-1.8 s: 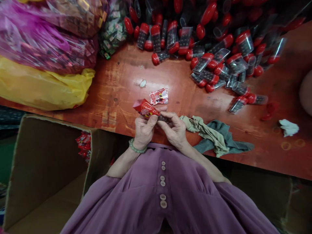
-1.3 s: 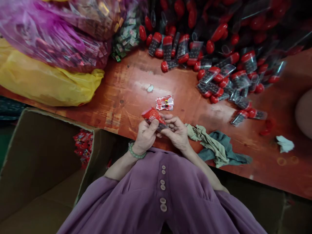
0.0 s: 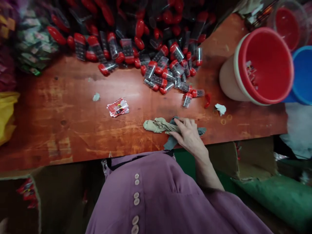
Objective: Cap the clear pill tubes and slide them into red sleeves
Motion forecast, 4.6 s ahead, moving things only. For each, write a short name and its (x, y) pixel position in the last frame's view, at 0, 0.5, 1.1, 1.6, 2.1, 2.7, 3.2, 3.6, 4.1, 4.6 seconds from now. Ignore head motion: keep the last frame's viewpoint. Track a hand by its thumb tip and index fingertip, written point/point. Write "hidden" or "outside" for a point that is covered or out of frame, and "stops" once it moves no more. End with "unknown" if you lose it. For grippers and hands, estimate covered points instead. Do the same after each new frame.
clear pill tube with red cap: (187, 99) (187, 99) (188, 100) (189, 101) (137, 120) (144, 112) (134, 118) (135, 126) (129, 131) (131, 129)
red printed sleeve: hidden hidden hidden hidden (115, 104) (113, 108) (116, 122) (119, 129) (114, 135) (114, 132)
pale green rag: (165, 126) (166, 125) (173, 125) (178, 120) stops
right hand: (170, 130)/(171, 120) (170, 123)/(172, 127) (182, 106)/(186, 104) (184, 102)/(189, 100) (136, 122)/(135, 120) (142, 114)/(142, 109) (132, 121)/(128, 115) (134, 129)/(129, 127) (127, 134)/(123, 132) (128, 133)/(120, 128)

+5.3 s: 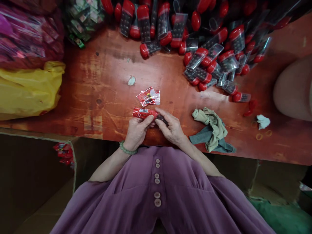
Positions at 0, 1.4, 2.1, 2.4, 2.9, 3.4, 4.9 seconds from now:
clear pill tube with red cap: (157, 116) (156, 113) (151, 113) (147, 114) (149, 109) (147, 111) hidden
red printed sleeve: (142, 113) (142, 105) (135, 103) (131, 104) (135, 101) (139, 108) hidden
left hand: (155, 115)/(153, 117) (149, 110)/(151, 112) (145, 108)/(144, 107) (143, 105)/(145, 107) (139, 108)/(143, 108) (148, 113)/(150, 116) (59, 156)/(27, 144)
right hand: (156, 120)/(152, 110) (152, 119)/(152, 106) (150, 118)/(151, 107) (148, 122)/(146, 111) (146, 115)/(149, 105) (147, 119)/(150, 112) (156, 105)/(153, 95)

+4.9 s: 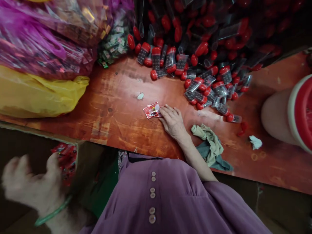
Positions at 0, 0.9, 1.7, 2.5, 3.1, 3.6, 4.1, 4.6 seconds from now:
clear pill tube with red cap: (194, 86) (196, 85) (168, 111) (175, 116) (167, 129) (164, 128) (167, 122) (167, 121)
red printed sleeve: hidden hidden (154, 109) (155, 117) (153, 129) (151, 129) (153, 118) (155, 115)
left hand: (67, 156)/(46, 140) (157, 117)/(157, 117) (156, 115)/(154, 119) (157, 119)/(156, 119) (157, 130)/(156, 129) (158, 132)/(159, 130) (160, 120)/(160, 119) (159, 117)/(161, 123)
right hand: (160, 118)/(157, 110) (189, 93)/(196, 88) (169, 115)/(166, 110) (175, 120)/(173, 116) (170, 132)/(166, 127) (166, 131)/(159, 128) (164, 128)/(158, 117) (166, 122)/(159, 115)

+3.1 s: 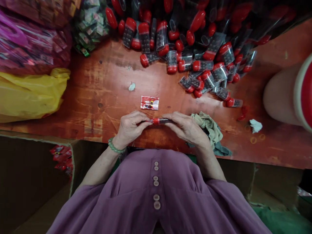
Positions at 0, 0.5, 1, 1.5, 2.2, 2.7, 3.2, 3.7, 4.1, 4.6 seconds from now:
clear pill tube with red cap: (161, 121) (158, 121) (161, 115) (161, 113) (159, 110) (154, 109) (149, 109) (151, 113) (150, 120) (148, 129)
red printed sleeve: (148, 122) (146, 122) (146, 110) (148, 107) (145, 101) (142, 98) (138, 100) (138, 99) (135, 105) (131, 115)
left hand: (152, 123)/(151, 122) (153, 125)/(154, 122) (153, 112)/(155, 111) (153, 109)/(156, 115) (152, 108)/(154, 110) (148, 106)/(151, 105) (147, 109)/(147, 106) (148, 113)/(149, 111) (148, 118)/(146, 112) (145, 124)/(144, 121)
right hand: (166, 124)/(161, 118) (161, 123)/(155, 120) (159, 120)/(152, 109) (161, 113)/(153, 107) (154, 117)/(152, 101) (149, 113)/(150, 100) (147, 117)/(148, 98) (150, 121)/(150, 104) (149, 127)/(149, 108) (147, 132)/(146, 114)

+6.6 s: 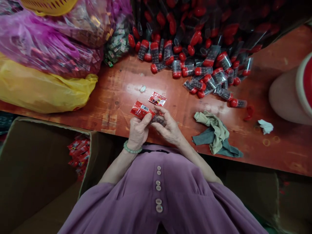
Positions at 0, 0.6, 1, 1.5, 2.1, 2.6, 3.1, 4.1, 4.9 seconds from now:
clear pill tube with red cap: (156, 118) (155, 116) (150, 116) (125, 127) hidden hidden hidden hidden hidden
red printed sleeve: (142, 111) (146, 109) (145, 112) (119, 127) hidden hidden hidden hidden hidden
red printed sleeve: hidden hidden (159, 110) (158, 112) (158, 112) (158, 112) (158, 110) (163, 122) (164, 110)
pale green rag: (215, 129) (215, 129) (215, 129) (215, 129) (206, 119) (214, 125) (201, 122) (203, 113) (203, 113)
dark grey-green rag: (211, 140) (211, 140) (211, 140) (211, 140) (214, 141) (218, 138) (199, 118) stops
left hand: (153, 113)/(154, 114) (154, 111)/(154, 117) (154, 115)/(155, 122) (129, 131)/(133, 127) (181, 127)/(182, 112) (214, 117)/(207, 117) (162, 112)/(155, 107) (165, 120)/(164, 126) (162, 112)/(163, 115)
right hand: (152, 124)/(153, 107) (154, 123)/(151, 109) (153, 124)/(151, 113) (144, 133)/(140, 123) (213, 124)/(210, 121) (215, 120)/(213, 127) (207, 112)/(205, 114) (164, 118)/(167, 122) (183, 91)/(187, 81)

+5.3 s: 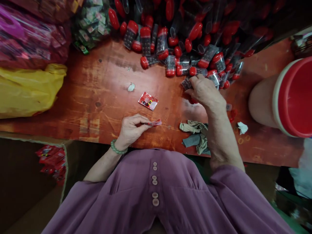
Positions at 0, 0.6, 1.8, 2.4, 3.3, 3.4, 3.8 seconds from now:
red printed sleeve: (155, 123) (149, 123) (150, 126) (146, 117) (149, 118) (148, 116) (149, 113)
clear pill tube with red cap: (196, 87) (168, 118) (164, 125) (162, 120) (163, 121) (162, 121) (164, 119)
left hand: (152, 124)/(152, 125) (152, 125)/(151, 124) (157, 128)/(156, 131) (154, 119)/(153, 122) (160, 119)/(156, 121) (160, 119)/(156, 121) (157, 117)/(156, 122)
right hand: (180, 90)/(187, 86) (169, 122)/(175, 114) (161, 130)/(157, 124) (158, 121)/(156, 116) (160, 125)/(158, 117) (160, 124)/(159, 116) (160, 120)/(160, 114)

